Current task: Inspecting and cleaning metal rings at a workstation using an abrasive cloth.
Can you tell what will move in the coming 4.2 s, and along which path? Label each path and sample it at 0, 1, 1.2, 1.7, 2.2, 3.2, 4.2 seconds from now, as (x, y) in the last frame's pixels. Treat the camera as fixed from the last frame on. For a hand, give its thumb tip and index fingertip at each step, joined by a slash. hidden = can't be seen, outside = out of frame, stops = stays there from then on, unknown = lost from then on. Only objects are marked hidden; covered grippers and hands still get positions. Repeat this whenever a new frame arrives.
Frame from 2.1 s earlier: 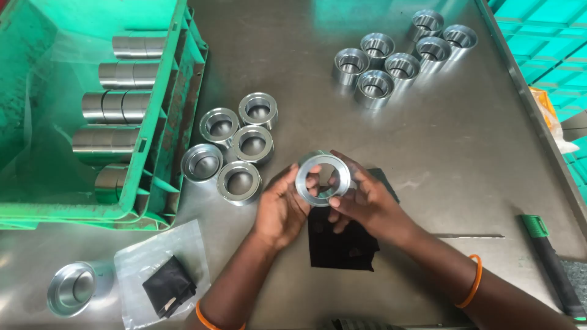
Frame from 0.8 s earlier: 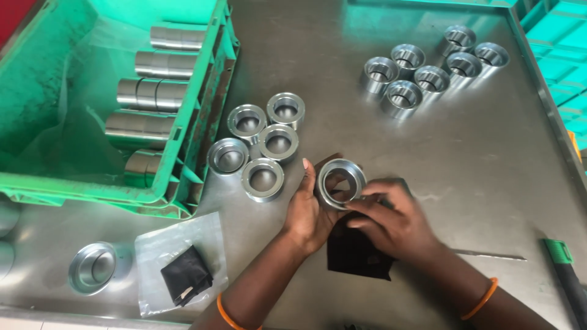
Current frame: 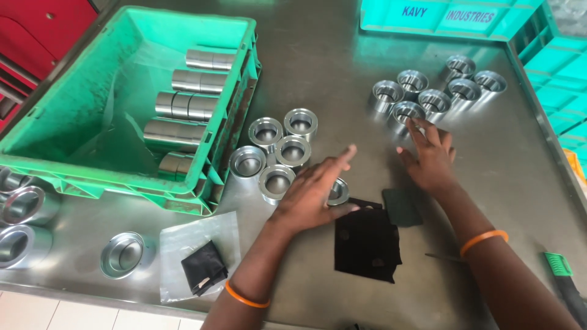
shiny metal ring: (335, 191) (314, 163) stops
shiny metal ring: (406, 117) (386, 185) (386, 182) (374, 180) (377, 209) (394, 202) hidden
left hand: (355, 212)/(352, 145) (389, 218)/(382, 203) (387, 219)/(383, 200) (383, 208)/(384, 192) (389, 233)/(383, 222) (405, 220)/(401, 211) (393, 223)/(399, 203)
right hand: (395, 153)/(400, 129) (378, 191)/(367, 168) (379, 186)/(374, 161) (374, 198)/(361, 189) (384, 165)/(390, 172) (365, 164)/(351, 165) (328, 207)/(323, 191)

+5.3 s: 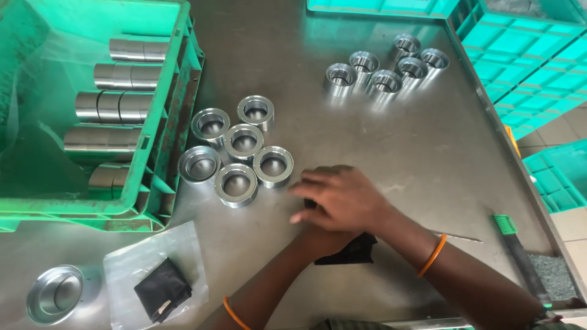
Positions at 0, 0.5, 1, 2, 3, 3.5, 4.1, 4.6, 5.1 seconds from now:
shiny metal ring: (273, 166) (273, 166) (273, 166) (273, 166) (273, 166) (273, 166) (273, 166) (273, 166) (278, 152)
shiny metal ring: hidden (332, 179) (351, 191) (350, 195) (336, 190) (318, 186) (313, 207) (300, 200) (282, 179)
shiny metal ring: (384, 85) (384, 85) (384, 85) (384, 85) (384, 85) (384, 85) (384, 85) (384, 85) (381, 116)
left hand: (363, 222)/(363, 196) (341, 204)/(342, 186) (356, 222)/(359, 205) (357, 224)/(359, 208) (313, 179)/(330, 180) (288, 169)/(310, 176) (288, 166)/(330, 173) (321, 204)/(307, 172) (307, 193)/(297, 173)
right hand: (296, 203)/(297, 184) (353, 170)/(348, 152) (355, 189)/(345, 166) (354, 198)/(340, 168) (361, 178)/(339, 170) (328, 208)/(323, 175) (329, 225)/(325, 199) (348, 176)/(338, 173) (369, 130)/(376, 115)

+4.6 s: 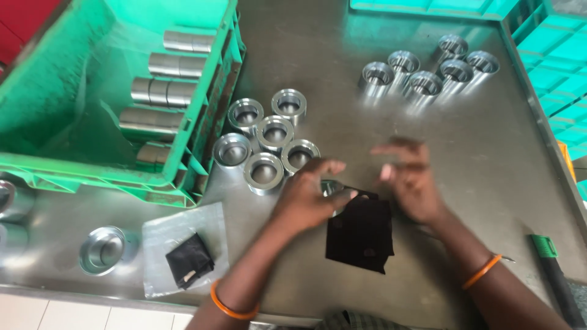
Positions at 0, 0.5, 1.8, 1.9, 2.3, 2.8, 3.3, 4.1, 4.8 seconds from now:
shiny metal ring: (300, 157) (313, 142) (314, 131) stops
shiny metal ring: (330, 191) (314, 169) (304, 163) stops
shiny metal ring: (424, 88) (420, 116) (375, 183) (373, 183) (375, 201) (387, 217) (380, 212) stops
left hand: (352, 196)/(339, 165) (337, 185)/(329, 165) (382, 217)/(378, 182) (379, 217)/(375, 181) (390, 226)/(382, 205) (390, 239)/(391, 224) (387, 237)/(388, 221) stops
right hand: (381, 172)/(371, 169) (405, 130)/(415, 114) (371, 188)/(363, 200) (370, 199)/(370, 220) (373, 178)/(378, 160) (406, 156)/(376, 160) (368, 174)/(347, 171) (349, 175)/(341, 142) (371, 158)/(347, 159)

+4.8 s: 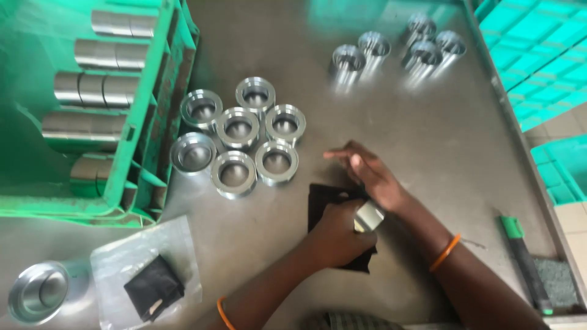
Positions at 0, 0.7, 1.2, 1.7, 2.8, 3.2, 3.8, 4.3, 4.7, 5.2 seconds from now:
shiny metal ring: (369, 217) (370, 219) (369, 221) (362, 231) (364, 185) (357, 182) (363, 187) (355, 194) (320, 177) (344, 188)
left hand: (374, 234)/(374, 220) (375, 236)/(374, 221) (375, 236)/(375, 223) (371, 241)/(373, 215) (371, 222)/(368, 197) (370, 219)/(366, 200) (372, 224)/(368, 198) (363, 222)/(363, 199) (285, 159)/(315, 166) (332, 184)/(341, 191)
right hand: (355, 155)/(327, 154) (351, 169)/(330, 163) (347, 165)/(330, 157) (318, 202)/(305, 180) (368, 169)/(359, 146) (351, 187)/(339, 168) (359, 181)/(352, 151) (357, 187)/(346, 157) (357, 177)/(336, 151) (337, 184)/(339, 169)

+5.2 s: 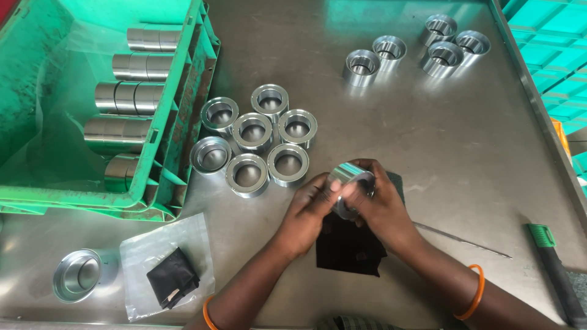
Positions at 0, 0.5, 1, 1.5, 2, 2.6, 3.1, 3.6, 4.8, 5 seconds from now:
shiny metal ring: (350, 190) (323, 184) (315, 200) (313, 211) (296, 195) (301, 201) (289, 214) (300, 187) (289, 170) (289, 170)
shiny metal ring: (361, 67) (361, 67) (361, 67) (361, 67) (362, 79) (370, 118) (374, 134) (377, 135) (358, 186) (358, 189)
left hand: (337, 185)/(348, 193) (282, 163)/(322, 156) (301, 170)/(328, 158) (330, 213)/(332, 186) (290, 171)/(311, 171) (302, 179)/(317, 181) (285, 174)/(320, 197) (319, 199)/(306, 181) (365, 226)/(362, 199) (366, 229)/(362, 200)
right hand: (344, 185)/(347, 171) (331, 224)/(320, 196) (307, 279)/(295, 224) (359, 170)/(350, 168) (353, 108)/(361, 82) (367, 140)/(368, 122) (371, 157)/(373, 138) (374, 159)/(373, 140) (351, 193)/(337, 167) (356, 185)/(348, 160)

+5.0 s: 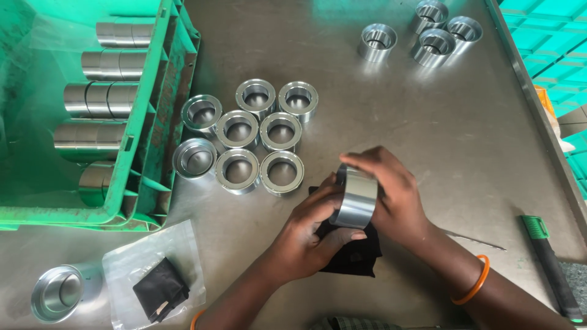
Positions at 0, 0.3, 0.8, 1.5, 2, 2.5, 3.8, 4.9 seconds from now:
shiny metal ring: (298, 100) (298, 100) (298, 100) (298, 100) (298, 100) (298, 100) (305, 104) (304, 85)
shiny metal ring: (281, 132) (281, 132) (281, 132) (281, 132) (281, 132) (281, 132) (285, 132) (284, 112)
shiny metal ring: (282, 172) (282, 172) (282, 172) (282, 172) (282, 172) (282, 172) (281, 169) (274, 146)
shiny metal ring: (354, 197) (349, 199) (349, 198) (321, 195) (321, 197) (293, 197) (298, 218) (277, 193)
shiny metal ring: (378, 40) (378, 40) (378, 40) (378, 40) (378, 40) (378, 40) (379, 58) (348, 196)
left hand: (363, 239)/(358, 208) (359, 237)/(355, 206) (357, 236)/(351, 207) (292, 177)/(311, 171) (294, 172)/(316, 179) (252, 162)/(309, 156) (317, 214)/(308, 198) (353, 230)/(354, 210)
right hand: (350, 190)/(342, 164) (354, 189)/(343, 160) (343, 197)/(329, 173) (353, 178)/(329, 161) (313, 227)/(321, 168) (312, 246)/(305, 221) (371, 85)/(385, 54) (353, 192)/(337, 162)

